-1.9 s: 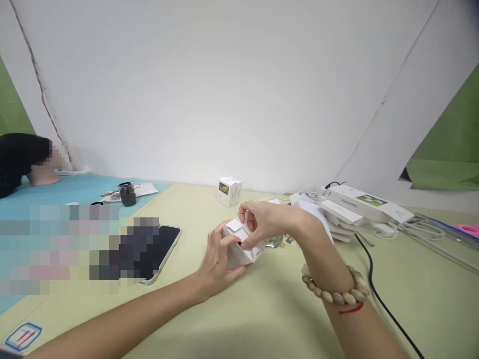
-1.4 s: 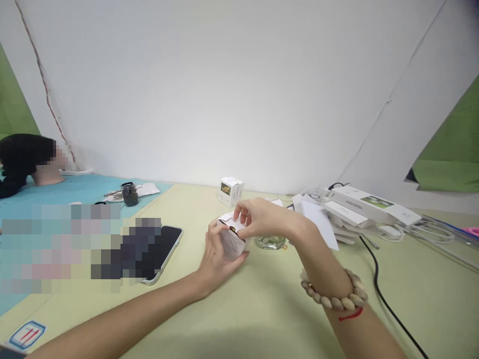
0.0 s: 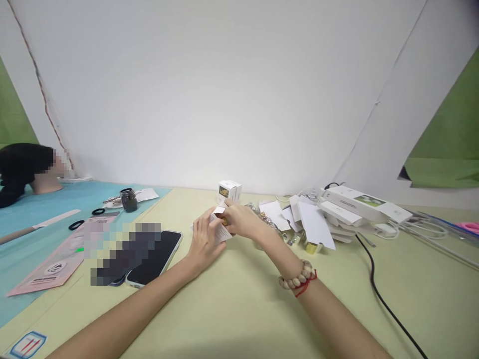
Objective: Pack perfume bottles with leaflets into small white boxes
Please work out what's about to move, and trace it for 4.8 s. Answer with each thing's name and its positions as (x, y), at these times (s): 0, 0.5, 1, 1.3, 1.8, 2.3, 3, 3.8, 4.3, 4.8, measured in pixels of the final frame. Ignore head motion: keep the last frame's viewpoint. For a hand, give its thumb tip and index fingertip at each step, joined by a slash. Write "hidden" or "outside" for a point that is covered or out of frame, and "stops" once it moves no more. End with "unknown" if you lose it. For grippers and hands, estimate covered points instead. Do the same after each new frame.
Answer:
small white perfume box: (220, 226) (220, 227) (220, 230) (209, 229) (205, 227) (203, 222) stops
round glass perfume bottle: hidden hidden (234, 229) (236, 231) (238, 237) (240, 238) (235, 254) stops
gold bottle cap: (232, 224) (228, 221) (237, 216) (241, 215) (242, 218) (241, 221) (236, 229) (238, 222) (239, 216) (264, 210)
left hand: (221, 239)/(224, 223) (219, 238)/(225, 223) (219, 243)/(229, 227) (215, 242)/(229, 224) (212, 239)/(229, 223) (231, 243)/(234, 223) (237, 252)/(240, 244) (237, 252)/(237, 245) (235, 251)/(236, 234) (230, 245)/(240, 239)
right hand: (229, 225)/(227, 226) (230, 226)/(227, 226) (239, 224)/(234, 219) (243, 222)/(238, 218) (245, 228)/(241, 226) (240, 234)/(239, 230) (235, 244)/(230, 240) (237, 236)/(231, 235) (238, 225)/(231, 225) (257, 209)/(264, 214)

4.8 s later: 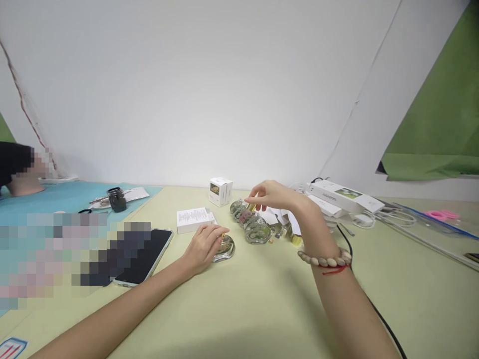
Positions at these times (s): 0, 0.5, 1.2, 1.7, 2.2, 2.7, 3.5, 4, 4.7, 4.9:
gold bottle cap: (251, 204) (236, 207) (281, 220) (324, 247) (320, 247) (316, 248) stops
left hand: (219, 240)/(228, 233) (216, 236)/(225, 234) (215, 233)/(223, 230) (215, 231)/(217, 229) (236, 273)/(241, 268) (244, 280)/(244, 273) (242, 274)/(245, 268) (235, 260)/(233, 259) (230, 255)/(229, 253) (237, 269)/(238, 267)
right hand: (244, 203)/(251, 208) (233, 211)/(234, 211) (277, 221)/(282, 221) (325, 247)/(323, 242) unknown

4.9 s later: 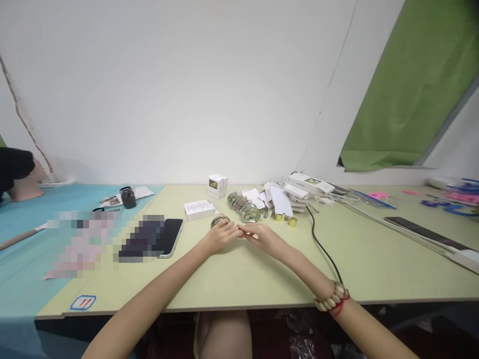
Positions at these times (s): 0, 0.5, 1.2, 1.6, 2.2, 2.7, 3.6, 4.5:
small white perfume box: (199, 209) (199, 209) (199, 209) (199, 209) (199, 209) (199, 209) (199, 209) (223, 228)
round glass perfume bottle: (220, 221) (220, 221) (221, 226) (223, 225) (236, 230) (239, 230) (257, 221) (254, 219)
left hand: (239, 237)/(240, 237) (239, 242)/(243, 241) (229, 231)/(214, 217) (228, 230)/(218, 224) (235, 237)/(232, 225) (238, 243)/(237, 241) (256, 245)/(257, 226) (237, 240)/(220, 227)
right hand: (242, 236)/(239, 240) (244, 240)/(236, 233) (267, 227)/(266, 222) (272, 231)/(274, 221) (271, 231)/(269, 225) (274, 229)/(272, 227) (270, 229)/(268, 227) (257, 231)/(255, 229)

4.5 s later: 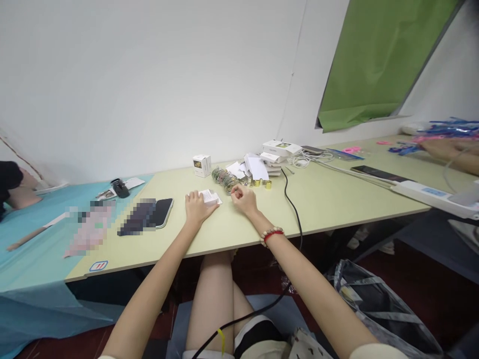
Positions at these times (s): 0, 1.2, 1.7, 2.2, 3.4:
small white perfume box: (207, 198) (203, 202) (203, 197) (206, 193) (196, 193)
white cardboard box insert: hidden hidden (215, 197) (225, 186) (239, 162)
left hand: (218, 205)/(204, 198) (222, 211)/(208, 189) (219, 205)/(198, 189) (207, 202)/(196, 186) (207, 201)/(192, 186)
right hand: (234, 195)/(232, 194) (219, 210)/(213, 204) (220, 198)/(218, 197) (230, 186)/(229, 189) (243, 156)/(243, 158)

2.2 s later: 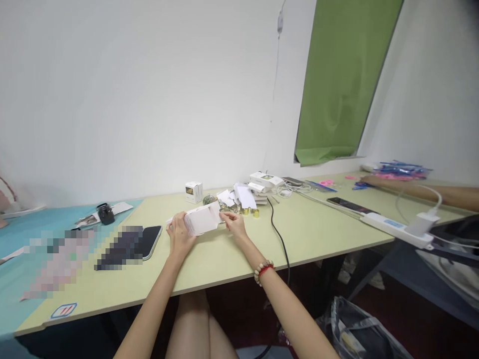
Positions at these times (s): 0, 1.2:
small white perfume box: (196, 221) (186, 221)
white cardboard box insert: (215, 214) (228, 190)
right hand: (220, 214)/(218, 217) (231, 186)/(231, 187)

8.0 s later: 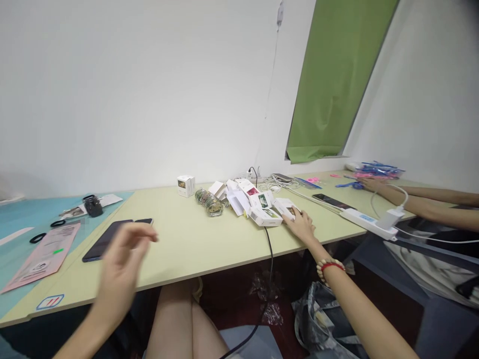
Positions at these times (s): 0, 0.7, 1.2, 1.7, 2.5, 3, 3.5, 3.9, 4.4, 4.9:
small white box with yellow picture: (185, 185) (185, 185) (185, 185) (185, 185) (185, 185) (185, 183) (178, 189) (178, 195) (189, 207) (185, 210)
left hand: (143, 245)/(151, 237) (178, 244)/(181, 243) (178, 245)/(179, 245) (181, 248)/(186, 249) (183, 202)/(181, 202) (191, 192)/(179, 186) (186, 195)/(174, 191) (186, 203)/(173, 199) (194, 213)/(191, 204) (191, 219)/(192, 208)
right hand: (284, 215)/(293, 208) (275, 209)/(276, 212) (283, 204)/(285, 211) (297, 203)/(306, 208) (182, 213)/(179, 206) (177, 213)/(176, 210) (175, 217)/(177, 218) (179, 215)/(179, 216) (193, 205)/(194, 202) (190, 209)/(189, 202)

